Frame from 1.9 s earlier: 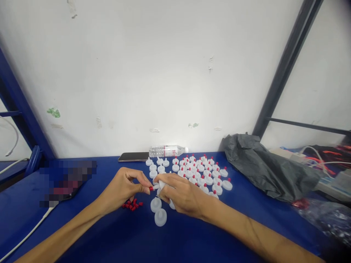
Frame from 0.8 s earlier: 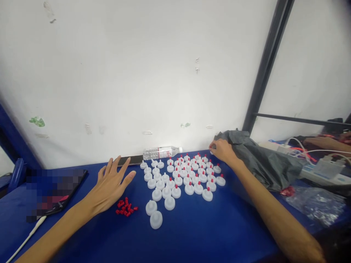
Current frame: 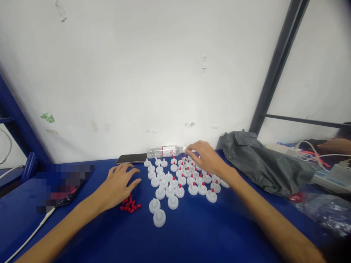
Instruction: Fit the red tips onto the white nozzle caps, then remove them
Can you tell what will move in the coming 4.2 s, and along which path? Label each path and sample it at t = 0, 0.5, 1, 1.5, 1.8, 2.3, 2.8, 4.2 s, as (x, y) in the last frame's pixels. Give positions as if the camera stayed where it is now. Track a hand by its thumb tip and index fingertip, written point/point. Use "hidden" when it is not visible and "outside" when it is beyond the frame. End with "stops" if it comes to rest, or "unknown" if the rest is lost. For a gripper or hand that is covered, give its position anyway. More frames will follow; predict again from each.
white nozzle cap: hidden hidden (170, 172) (161, 182) (161, 181) (161, 182) (158, 185) hidden
small red tip: hidden hidden (143, 180) (153, 181) (153, 178) (152, 179) (152, 184) hidden
left hand: (139, 178)/(139, 171) (142, 202)/(140, 200) (144, 182)/(145, 182) (148, 186)/(159, 181) (146, 183)/(159, 178) (149, 184)/(154, 179) (149, 185)/(151, 191) (142, 176)/(142, 183)
right hand: (187, 152)/(187, 154) (169, 180)/(166, 182) (167, 177)/(164, 171) (165, 187)/(154, 180) (165, 186)/(154, 178) (165, 188)/(158, 186) (168, 191)/(161, 196) (171, 172)/(170, 176)

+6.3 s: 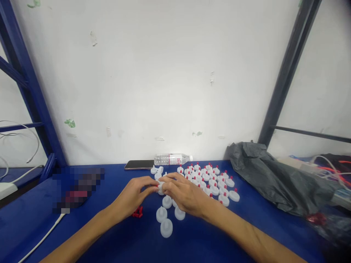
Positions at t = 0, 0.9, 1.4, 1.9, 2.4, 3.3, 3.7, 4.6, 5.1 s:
white nozzle cap: (162, 188) (162, 192) (173, 165) hidden hidden hidden hidden hidden hidden
small red tip: (157, 187) (156, 193) (170, 161) hidden hidden hidden hidden hidden hidden
white nozzle cap: hidden hidden (160, 170) (160, 170) (161, 170) (164, 187) (165, 189) (180, 171) (178, 170)
small red tip: hidden hidden hidden hidden hidden (157, 186) (157, 189) (174, 171) hidden
left hand: (159, 188)/(161, 189) (160, 191)/(156, 202) (151, 198)/(148, 202) (145, 218)/(144, 215) (143, 214)/(143, 213) (158, 189)/(159, 189) (155, 189)/(156, 194) (146, 206)/(146, 204) (149, 200)/(149, 200)
right hand: (171, 193)/(160, 192) (167, 191)/(161, 195) (178, 168)/(169, 165) (172, 167)/(168, 166) (161, 170)/(163, 164) (163, 193)/(162, 185) (162, 198)/(162, 188) (176, 172)/(175, 171) (172, 169)/(174, 171)

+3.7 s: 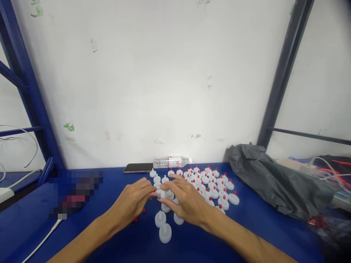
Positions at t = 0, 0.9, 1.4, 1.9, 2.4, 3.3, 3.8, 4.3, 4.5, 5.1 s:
white nozzle cap: (163, 193) (179, 174) (177, 173) hidden hidden hidden hidden hidden hidden hidden
small red tip: (156, 192) (173, 174) hidden hidden hidden hidden hidden hidden hidden hidden
white nozzle cap: (179, 218) (179, 218) (179, 218) (179, 218) (179, 218) (173, 197) (168, 196) (165, 198) (166, 195) (178, 203)
small red tip: hidden hidden hidden (153, 191) (155, 191) (165, 197) (162, 195) (159, 196) (159, 193) (173, 197)
left hand: (154, 193)/(155, 197) (145, 210)/(145, 209) (147, 204)/(148, 204) (152, 193)/(155, 193) (155, 193)/(158, 193) (159, 202)/(166, 199) (157, 196)/(157, 202) (157, 197)/(155, 209) (151, 187)/(146, 198) (141, 202)/(139, 206)
right hand: (161, 202)/(161, 192) (175, 175)/(174, 174) (172, 172)/(173, 173) (181, 198)/(183, 195) (179, 214)/(179, 206) (169, 199)/(164, 195) (169, 202)/(160, 192) (168, 206)/(159, 205) (168, 204)/(160, 204) (178, 212)/(168, 195)

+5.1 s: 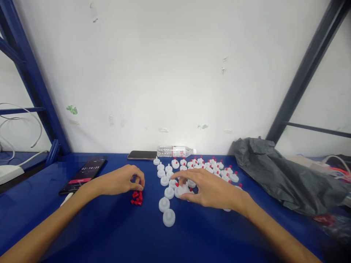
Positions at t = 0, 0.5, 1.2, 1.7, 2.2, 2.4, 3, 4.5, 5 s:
white nozzle cap: (182, 191) (184, 207) stops
small red tip: (177, 185) (185, 200) stops
white nozzle cap: (179, 193) (179, 193) (180, 177) (177, 184) (175, 182) (174, 183) (172, 188) (184, 184) hidden
small red tip: hidden hidden (150, 173) (170, 180) (166, 178) (166, 182) (165, 187) (178, 184) hidden
left hand: (144, 188)/(143, 191) (148, 185)/(144, 189) (151, 173)/(150, 175) (162, 184)/(173, 182) (163, 182)/(167, 183) (162, 184)/(164, 191) (164, 188)/(159, 200) (149, 191)/(146, 193) (154, 182)/(153, 183)
right hand: (182, 200)/(172, 182) (179, 188)/(179, 186) (178, 181)/(176, 178) (170, 193)/(175, 180) (173, 190)/(169, 177) (172, 194)/(169, 181) (171, 198)/(169, 186) (176, 188)/(179, 187) (176, 187)/(171, 188)

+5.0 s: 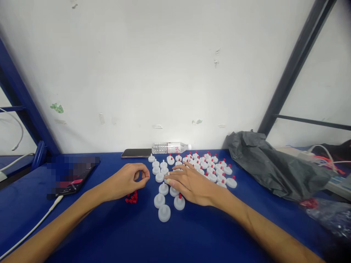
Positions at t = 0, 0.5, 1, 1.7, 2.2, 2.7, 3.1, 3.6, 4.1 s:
white nozzle cap: (168, 180) (165, 177) (169, 181) (165, 179) (165, 176) (174, 166) hidden hidden hidden
small red tip: (149, 178) (159, 176) (162, 178) (160, 179) (159, 176) (169, 161) hidden hidden hidden
left hand: (149, 179)/(148, 181) (160, 176)/(158, 177) (163, 177)/(161, 178) (159, 179)/(159, 188) (159, 176)/(157, 185) (144, 169)/(138, 177) (142, 174)/(138, 181) (138, 195)/(138, 195) (136, 191)/(138, 193)
right hand: (170, 183)/(165, 184) (170, 185)/(162, 181) (169, 187)/(162, 181) (176, 184)/(167, 190) (175, 183)/(159, 183) (176, 173)/(166, 167) (175, 181)/(165, 177) (170, 180)/(164, 177) (166, 177)/(161, 171)

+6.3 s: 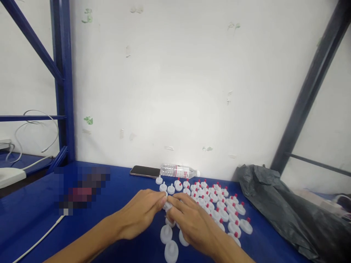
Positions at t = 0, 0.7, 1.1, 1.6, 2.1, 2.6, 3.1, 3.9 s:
white nozzle cap: (167, 204) (174, 196) hidden hidden hidden hidden hidden hidden
white nozzle cap: (171, 189) (171, 189) (171, 189) (178, 185) (174, 192) (172, 198) (167, 203) (163, 198)
small red tip: hidden hidden hidden (144, 205) (163, 189) (170, 200) hidden hidden
left hand: (168, 199)/(160, 214) (141, 217)/(142, 217) (145, 208)/(142, 209) (145, 207)/(144, 207) (161, 191)/(165, 190) (169, 204)/(172, 201) (170, 200)/(167, 202) (174, 206)/(175, 193)
right hand: (179, 215)/(167, 220) (177, 194)/(173, 201) (174, 187)/(173, 193) (178, 187)/(174, 181) (179, 193)/(169, 181) (173, 197)/(166, 183) (176, 197)/(164, 187) (173, 205)/(164, 202)

